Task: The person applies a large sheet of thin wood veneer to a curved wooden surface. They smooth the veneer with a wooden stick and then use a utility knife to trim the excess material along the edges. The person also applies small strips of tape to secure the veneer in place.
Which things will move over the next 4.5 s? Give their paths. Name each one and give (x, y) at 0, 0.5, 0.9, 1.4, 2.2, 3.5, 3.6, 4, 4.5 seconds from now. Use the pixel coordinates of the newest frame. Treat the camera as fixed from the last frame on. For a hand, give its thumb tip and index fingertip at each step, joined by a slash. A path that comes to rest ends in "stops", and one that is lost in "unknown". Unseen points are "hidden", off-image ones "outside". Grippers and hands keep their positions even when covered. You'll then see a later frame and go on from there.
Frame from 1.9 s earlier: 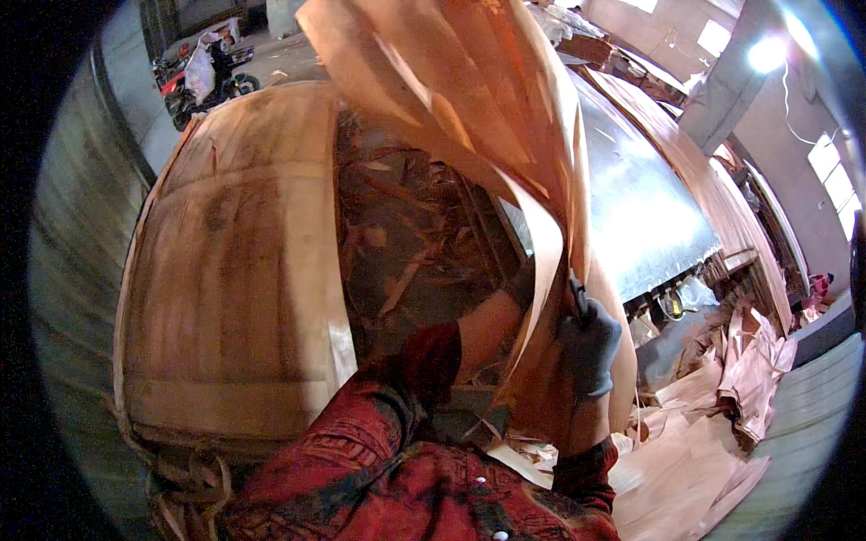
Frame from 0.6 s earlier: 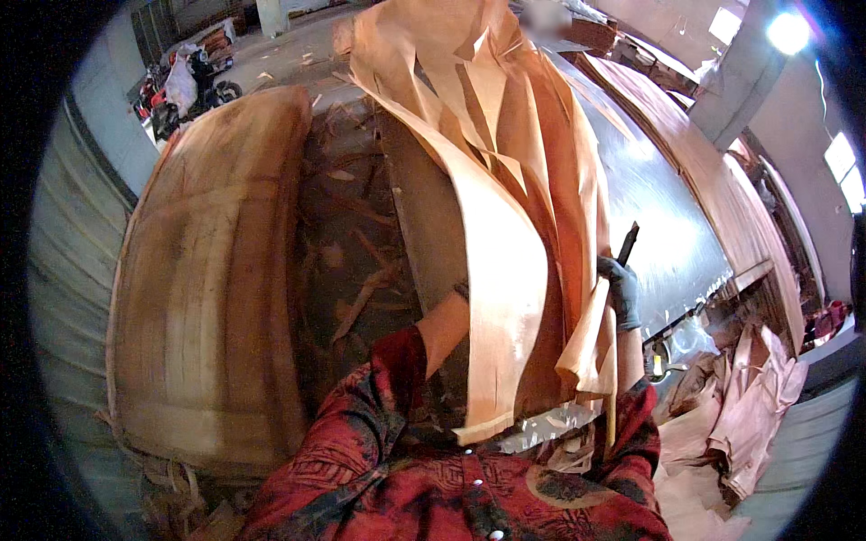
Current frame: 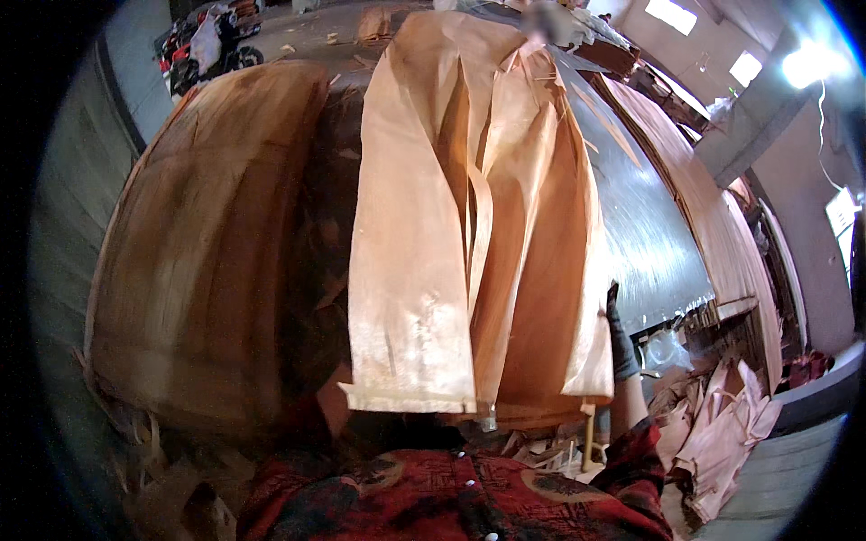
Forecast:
large thin wood veneer sheet: (480, 216) (482, 215) (500, 217) (513, 179) (513, 203) (542, 198) (544, 195) (549, 193) (555, 196)
black utility knife: (613, 295) (615, 275) (630, 259) (629, 233) (631, 236) (656, 319) (649, 347) (675, 348) (687, 347)
long bamboo stick: (589, 436) hidden hidden hidden hidden (668, 318) (655, 325) (675, 325) (694, 319)
left hand: (352, 351)/(357, 334) (336, 374)/(362, 343) (447, 386)/(432, 375) (418, 338)/(413, 334) (469, 335)/(460, 340) (526, 326)/(508, 294) (520, 328)/(503, 296) (497, 335)/(481, 300) (497, 335)/(479, 301)
right hand: (609, 304)/(599, 294) (604, 288)/(601, 290) (622, 271)/(620, 272) (617, 245)/(614, 246) (620, 243)/(618, 241) (644, 325)/(639, 328) (633, 352)/(633, 348) (667, 353)/(663, 352) (683, 350)/(684, 335)

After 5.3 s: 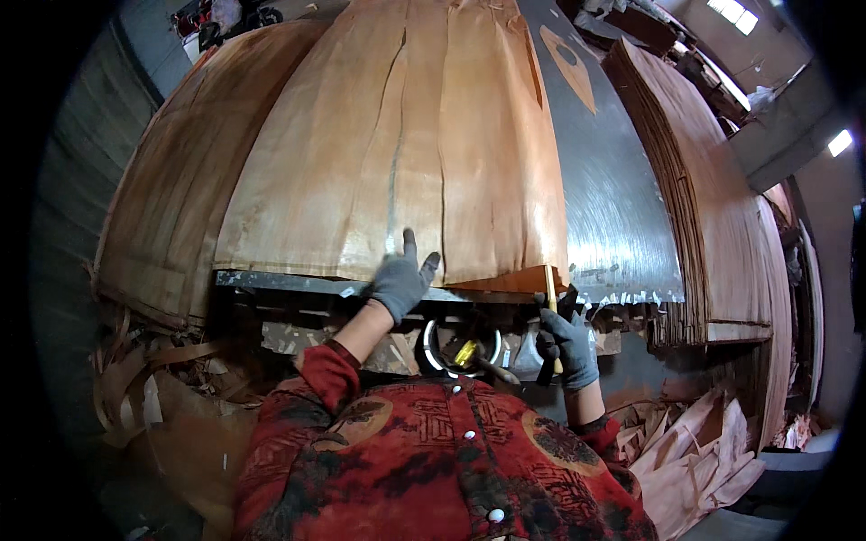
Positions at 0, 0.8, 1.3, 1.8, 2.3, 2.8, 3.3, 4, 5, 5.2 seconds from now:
large thin wood veneer sheet: (413, 135) (444, 107) (421, 121) (460, 121) (491, 115) (530, 117) (493, 115) stops
black utility knife: (567, 306) (593, 370) (595, 468) (624, 436) (641, 343) (658, 306) (654, 322) (647, 263) (637, 291) (623, 294)
long bamboo stick: (552, 298) (584, 321) (573, 314) (587, 249) (606, 175) (643, 151) (631, 161) (619, 133) (611, 139) (599, 140)
left hand: (433, 256)/(413, 241) (523, 204)/(513, 231) (614, 147)/(609, 160) (670, 206)/(666, 203) (669, 249)/(662, 244) (675, 267)/(668, 262) (512, 219)/(490, 181) (495, 259)/(476, 218) unknown
right hand: (546, 313)/(537, 302) (581, 378)/(585, 361) (580, 469)/(583, 453) (606, 438)/(605, 425) (624, 346)/(620, 333) (644, 307)/(638, 299) (639, 322)/(634, 313) (632, 265)/(624, 254) (624, 293)/(620, 282) (611, 295)/(607, 291)

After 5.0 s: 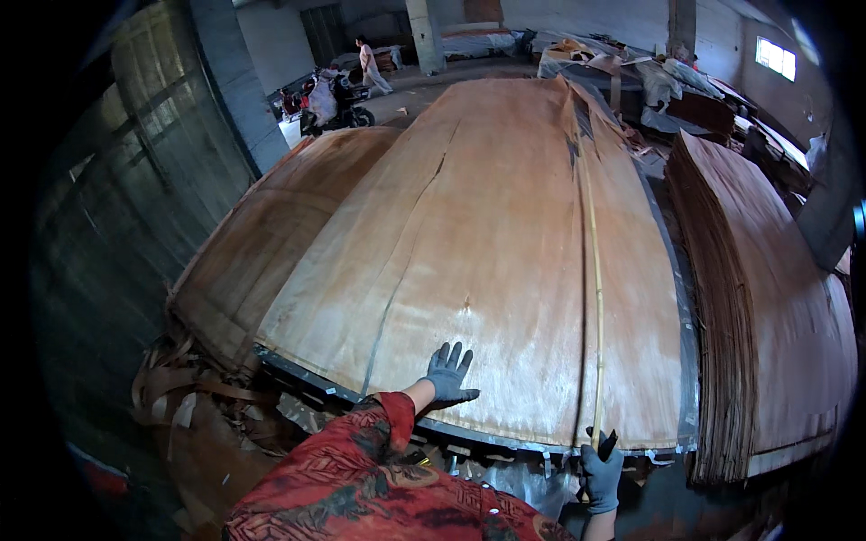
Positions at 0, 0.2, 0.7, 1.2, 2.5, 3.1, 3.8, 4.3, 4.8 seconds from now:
large thin wood veneer sheet: (487, 243) (487, 243) (487, 243) (487, 243) (487, 243) (454, 281) (443, 322) (452, 353) (452, 353)
black utility knife: (606, 445) (597, 446) outside hidden (592, 454) (507, 471) (485, 413) (445, 364) (454, 372)
long bamboo stick: (597, 270) (591, 272) (595, 337) (607, 403) hidden hidden hidden hidden hidden
right hand: (586, 447)/(588, 433) (580, 446)/(580, 440) outside outside (572, 452)/(565, 452) (485, 479)/(484, 458) (462, 409)/(461, 410) (455, 367)/(461, 355) (502, 497)/(510, 497)

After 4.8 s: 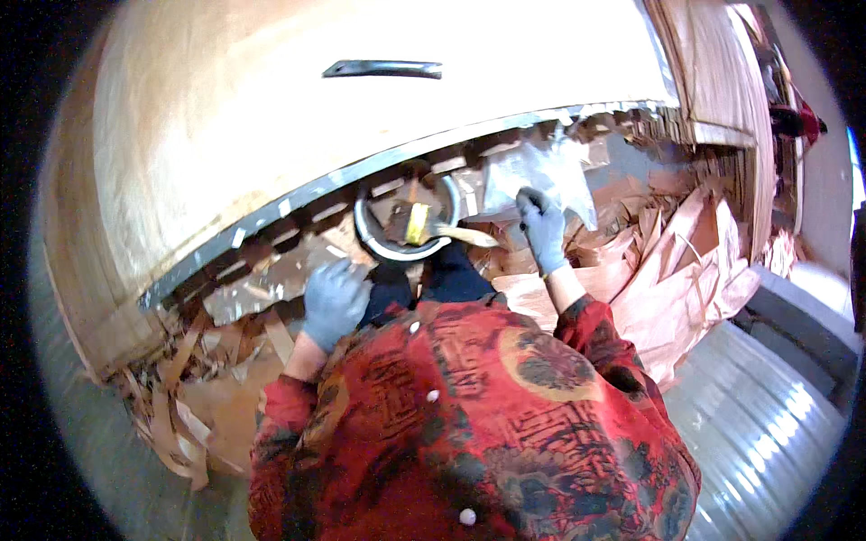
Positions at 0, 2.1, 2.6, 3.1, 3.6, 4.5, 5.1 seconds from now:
paintbrush with yellow ferrule: (422, 225) (422, 225) (422, 225) (422, 225) (422, 225) (434, 222) (412, 207)
white paper tape strip: hidden (537, 202) (541, 204) (452, 260) (431, 263) (456, 199) (286, 336)
left hand: (371, 284)/(368, 268) (538, 207)/(540, 200) (534, 230)/(532, 210) (452, 264)/(442, 244) (406, 263)/(376, 221) (387, 217)/(345, 201) (232, 437)/(227, 441)
right hand: (523, 200)/(526, 196) (549, 229)/(543, 224) (563, 196)/(569, 156) (464, 262)/(433, 216) (454, 259)/(422, 226) (466, 248)/(452, 221) (443, 232)/(432, 206)

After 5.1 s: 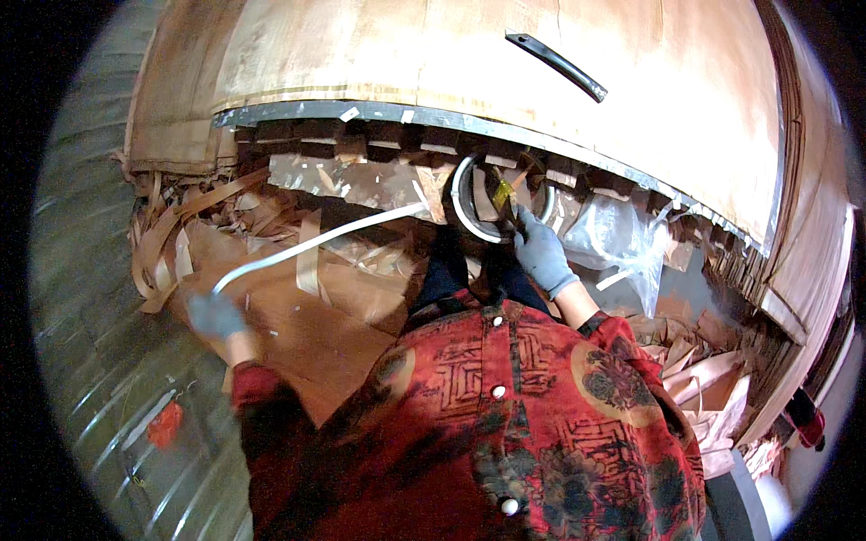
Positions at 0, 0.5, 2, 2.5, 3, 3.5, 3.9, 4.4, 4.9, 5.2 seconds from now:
white paper tape strip: (318, 241) (349, 188) (443, 134) (409, 134) (392, 127) (398, 134) (455, 146) (465, 150) (427, 168) (453, 153)
left hand: (210, 293)/(203, 293) (403, 237)/(379, 200) (448, 186)/(442, 192) (309, 91)/(314, 80) (382, 84)/(381, 63) (389, 87)/(368, 29) (397, 108)/(373, 56) (421, 95)/(423, 47) (400, 91)/(406, 47) (426, 136)/(399, 85)
right hand: (518, 234)/(521, 206) (487, 237)/(464, 198) (439, 127)/(430, 126) (462, 70)/(454, 80) (424, 95)/(410, 68) (430, 93)/(434, 107) (438, 61)/(444, 68) (440, 60)/(460, 66) (441, 103)/(449, 108) (426, 100)/(438, 103)

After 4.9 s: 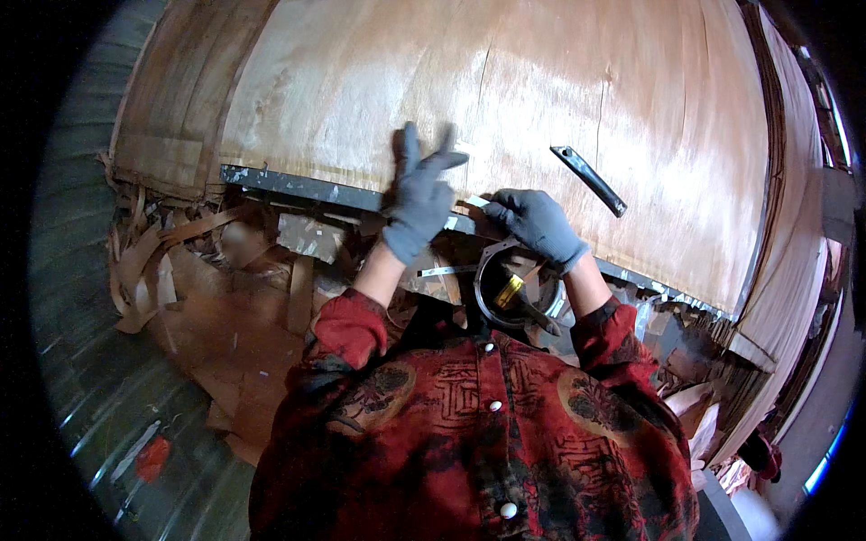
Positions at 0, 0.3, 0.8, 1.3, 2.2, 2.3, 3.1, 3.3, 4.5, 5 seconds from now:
white paper tape strip: (467, 268) (488, 252) (487, 270) (535, 211) (564, 217) (591, 214) (664, 201) (665, 198) (631, 248) (372, 185)
left hand: (447, 184)/(462, 141) (467, 235)/(457, 190) (469, 231)/(473, 198) (538, 232)/(540, 230) (556, 234)/(559, 259) (555, 244)/(557, 269) (544, 147)/(554, 94) (582, 142)/(589, 88) (490, 268)/(507, 178) (211, 414)/(214, 351)
right hand: (489, 208)/(490, 208) (470, 197)/(477, 196) (484, 230)/(492, 229) (562, 176)/(539, 162) (605, 183)/(576, 178) (635, 178)/(620, 173) (598, 119)/(597, 124) (589, 114)/(599, 121) (632, 270)/(633, 254) (356, 120)/(342, 119)

